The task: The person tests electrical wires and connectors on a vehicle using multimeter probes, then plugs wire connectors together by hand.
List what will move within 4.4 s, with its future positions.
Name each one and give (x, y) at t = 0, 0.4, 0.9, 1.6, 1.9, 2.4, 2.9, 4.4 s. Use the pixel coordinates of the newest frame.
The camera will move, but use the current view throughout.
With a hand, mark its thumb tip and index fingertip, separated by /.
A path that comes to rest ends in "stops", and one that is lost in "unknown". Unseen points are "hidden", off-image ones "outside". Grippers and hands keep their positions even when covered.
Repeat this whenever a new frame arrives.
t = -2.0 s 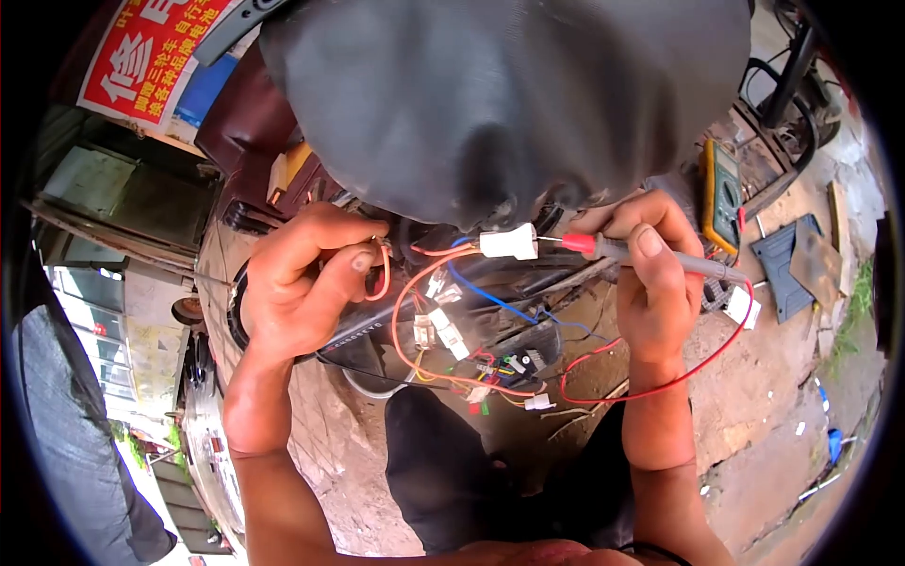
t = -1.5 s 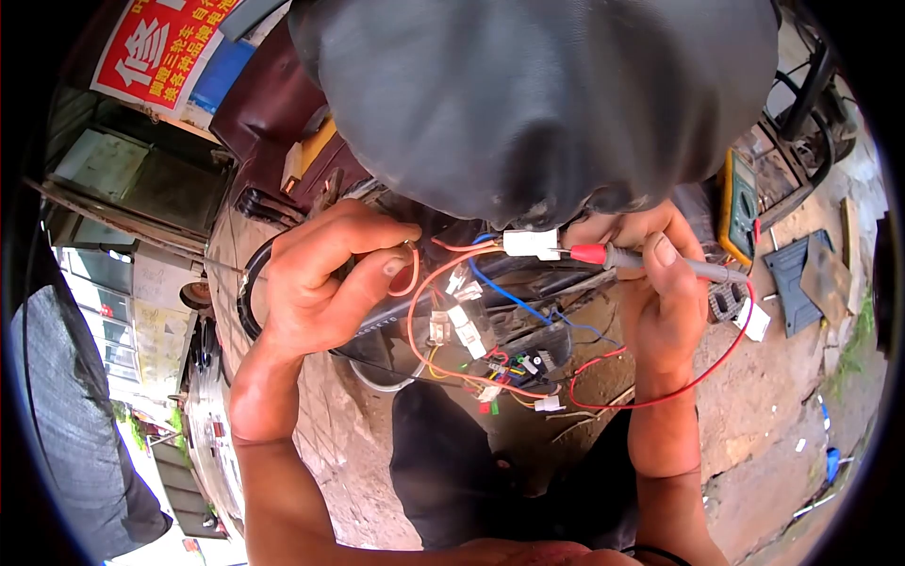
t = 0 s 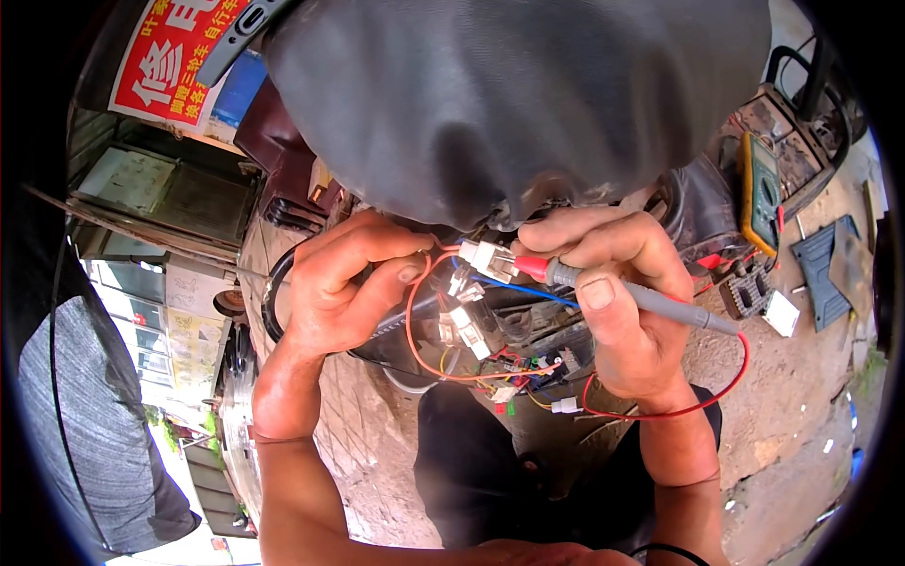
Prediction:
grey and red multimeter probe with red lead: (631, 294) (639, 291) (635, 304) (621, 308) (610, 310) (603, 305) (601, 293) (613, 278)
white plastic wire connector: (488, 259) (491, 258) (496, 250) (486, 258) (470, 264) (463, 261) (460, 261) (521, 228)
right hand: (581, 284)/(575, 261) (600, 272)/(585, 258) (582, 284)/(585, 260) (562, 305)/(563, 263) (548, 305)/(543, 263) (536, 303)/(533, 263) (543, 292)/(533, 256) (532, 247)/(544, 218)

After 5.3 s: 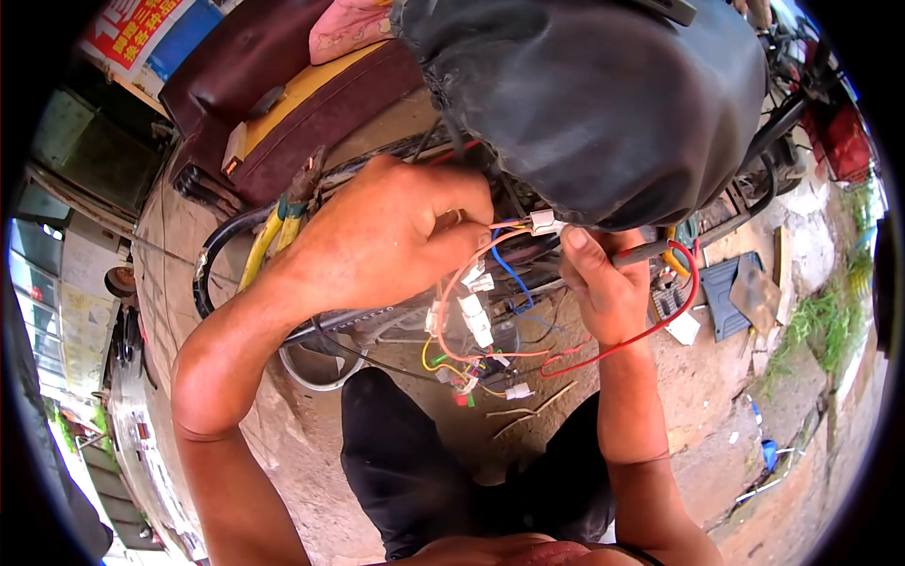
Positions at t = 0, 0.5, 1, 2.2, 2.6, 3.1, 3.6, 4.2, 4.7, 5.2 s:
grey and red multimeter probe with red lead: (633, 255) (638, 249) (640, 249) (622, 276) (628, 262) (623, 255) (610, 271) (613, 274) (633, 291) (558, 338)
white plastic wire connector: (546, 222) (548, 220) (552, 221) (543, 229) (543, 221) (536, 224) (529, 230) stops
orange wire with metal terminal: (503, 224) (489, 229) (490, 243) (470, 219) (470, 218) (478, 230) (485, 227) (483, 217) (455, 229) (455, 229)
left hand: (479, 235)/(481, 222) (468, 248)/(465, 237) (472, 261)/(464, 252) (466, 237)/(458, 229) (473, 234)/(458, 224) (479, 240)/(473, 227) (483, 233)/(484, 228) (465, 215)/(466, 195) (452, 215)/(450, 144) (334, 168)/(342, 127)
right hand: (570, 232)/(564, 197) (574, 225)/(566, 217) (572, 233)/(568, 204) (557, 242)/(557, 216) (559, 233)/(557, 207) (552, 236)/(544, 221) (538, 243)/(543, 219) (544, 247)/(551, 218) (580, 265)/(580, 225) (547, 352)/(537, 331)

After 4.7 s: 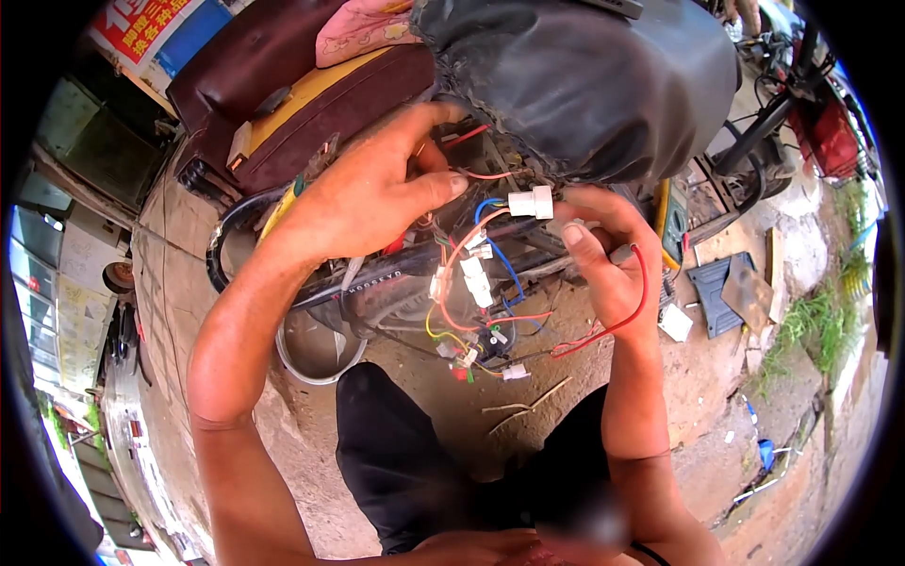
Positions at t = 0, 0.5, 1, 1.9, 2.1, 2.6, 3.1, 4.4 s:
grey and red multimeter probe with red lead: (619, 255) (553, 309) (570, 302) (599, 305) (581, 312) (547, 319) (542, 321) (672, 269)
looped pale orange wire with metal terminal: (444, 313) (448, 315) (433, 310) (448, 315) (458, 321) (452, 323) (462, 319) (497, 315)
grey multimeter probe with black lead: hidden (332, 272) (345, 269) (381, 299) hidden hidden hidden (449, 274)
left hand: (458, 183)/(457, 127) (363, 133)/(367, 105) (354, 158)/(407, 141) (425, 235)/(461, 213) (442, 265)/(476, 221) (460, 275)/(479, 250) (469, 274)/(483, 249) (480, 227)/(484, 222)
right hand: (571, 231)/(570, 198) (543, 323)/(533, 303) (554, 314)/(542, 284) (522, 290)/(506, 272) (508, 292)/(502, 267) (487, 291)/(487, 273) (484, 288)/(486, 267) (680, 225)/(629, 203)

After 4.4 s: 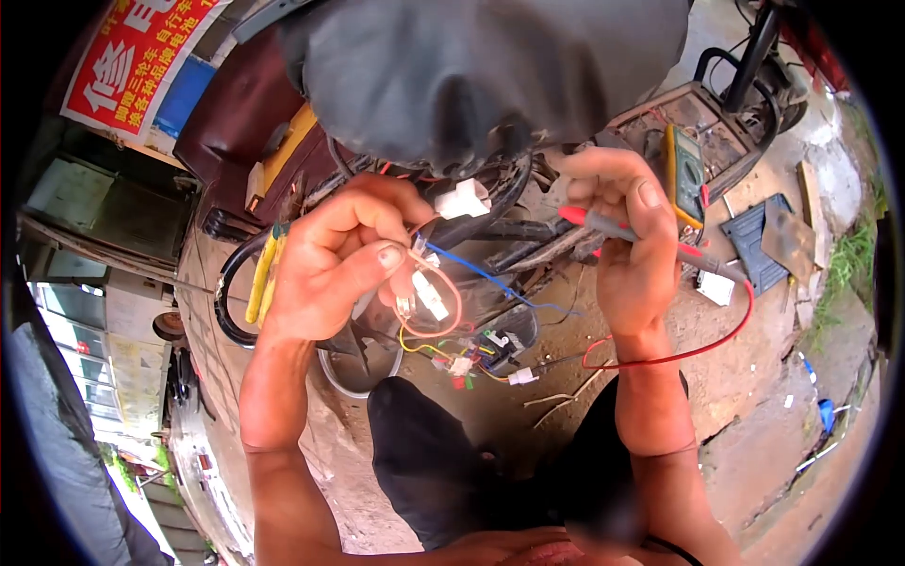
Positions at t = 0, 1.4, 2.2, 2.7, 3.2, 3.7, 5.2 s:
grey and red multimeter probe with red lead: (643, 243) (566, 252) (570, 248) (566, 263) (562, 259) (566, 252) (565, 242)
white plastic wire connector: (462, 201) (446, 211) (447, 222) (442, 230) (442, 231) (442, 229) (445, 216)
right hand: (641, 183)/(573, 171) (513, 254)/(486, 211) (507, 258)/(487, 224) (504, 274)/(483, 235) (500, 267)/(478, 232) (503, 264)/(479, 229) (504, 242)/(477, 216)

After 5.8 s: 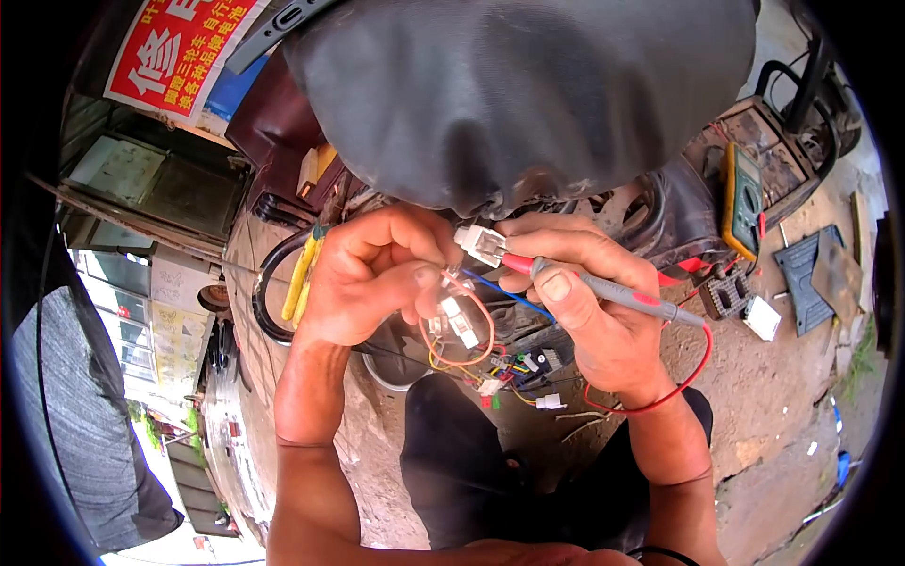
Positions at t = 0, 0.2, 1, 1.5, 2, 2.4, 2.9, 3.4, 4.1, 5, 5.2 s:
grey and red multimeter probe with red lead: (608, 290) (608, 289) (595, 307) (583, 309) (602, 305) (620, 291) (621, 282) (628, 306) (562, 265) (638, 287) (640, 301)
white plastic wire connector: (481, 245) (481, 247) (480, 248) (483, 248) (487, 248) (487, 253) (486, 244) (467, 240) (445, 240) (513, 236) (526, 245)
looped pale orange wire with metal terminal: (486, 352) (488, 353) (481, 353) (477, 354) (476, 353) (482, 351) (503, 345) (557, 339) (567, 332) (538, 373) (539, 380)
left hand: (430, 273)/(432, 263) (430, 273)/(433, 263) (432, 274)/(431, 264) (432, 274)/(431, 262) (431, 275)/(430, 263) (430, 276)/(433, 265) (425, 276)/(431, 269) (433, 308)/(437, 300) (403, 270)/(399, 248) (364, 310)/(366, 301) (374, 332)/(371, 320)
right hand: (543, 282)/(520, 251) (545, 277)/(519, 252) (528, 297)/(513, 250) (520, 288)/(521, 246) (530, 285)/(538, 254) (552, 278)/(547, 260) (564, 261)/(559, 249) (574, 247)/(561, 216) (490, 228)/(483, 219) (560, 235)/(547, 208) (562, 254)/(550, 224)

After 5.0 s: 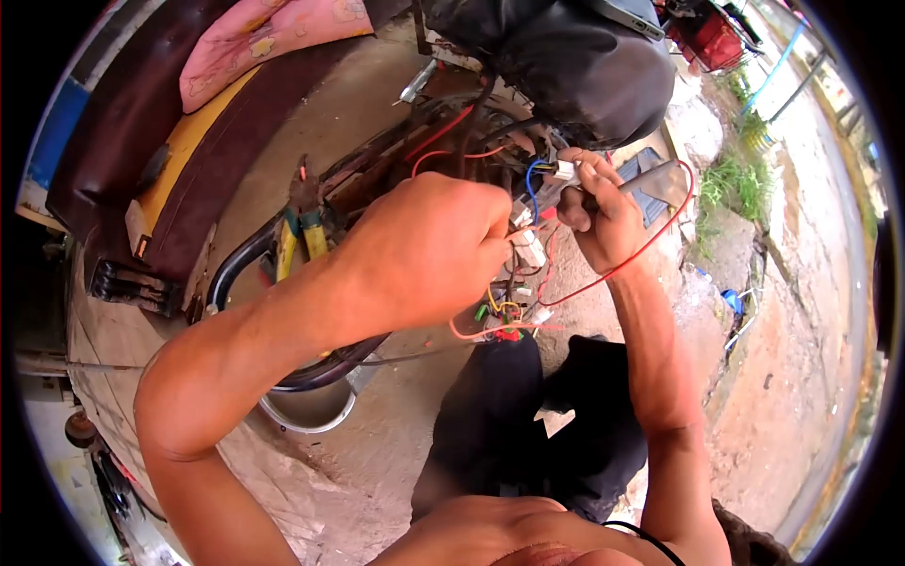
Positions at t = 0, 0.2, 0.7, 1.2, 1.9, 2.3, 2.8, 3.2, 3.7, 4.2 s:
grey and red multimeter probe with red lead: (643, 180) (644, 187) (591, 227) (616, 216) (665, 249) (652, 262) (631, 239) (602, 230) (598, 219) (598, 220)
white plastic wire connector: (563, 170) (570, 175) (555, 186) (549, 190) (522, 199) (505, 188) stops
looped pale orange wire with metal terminal: (464, 335) (468, 341) (477, 355) (486, 368) stops
left hand: (499, 244)/(477, 244) (505, 266)/(489, 261) (497, 288)/(489, 273) (508, 260)/(496, 229) (492, 213)/(507, 186) (484, 211)/(493, 183) (486, 212)/(492, 183) (488, 211)/(496, 183) (481, 213)/(494, 183) (479, 212)/(493, 183)
right hand: (585, 166)/(562, 153) (584, 178)/(561, 164) (553, 196)/(551, 179) (552, 204)/(546, 184) (617, 209)/(579, 202) (599, 231)/(610, 227) (596, 222)/(583, 207) (565, 219)/(562, 203) (563, 205)/(556, 197) (562, 207)/(557, 201)

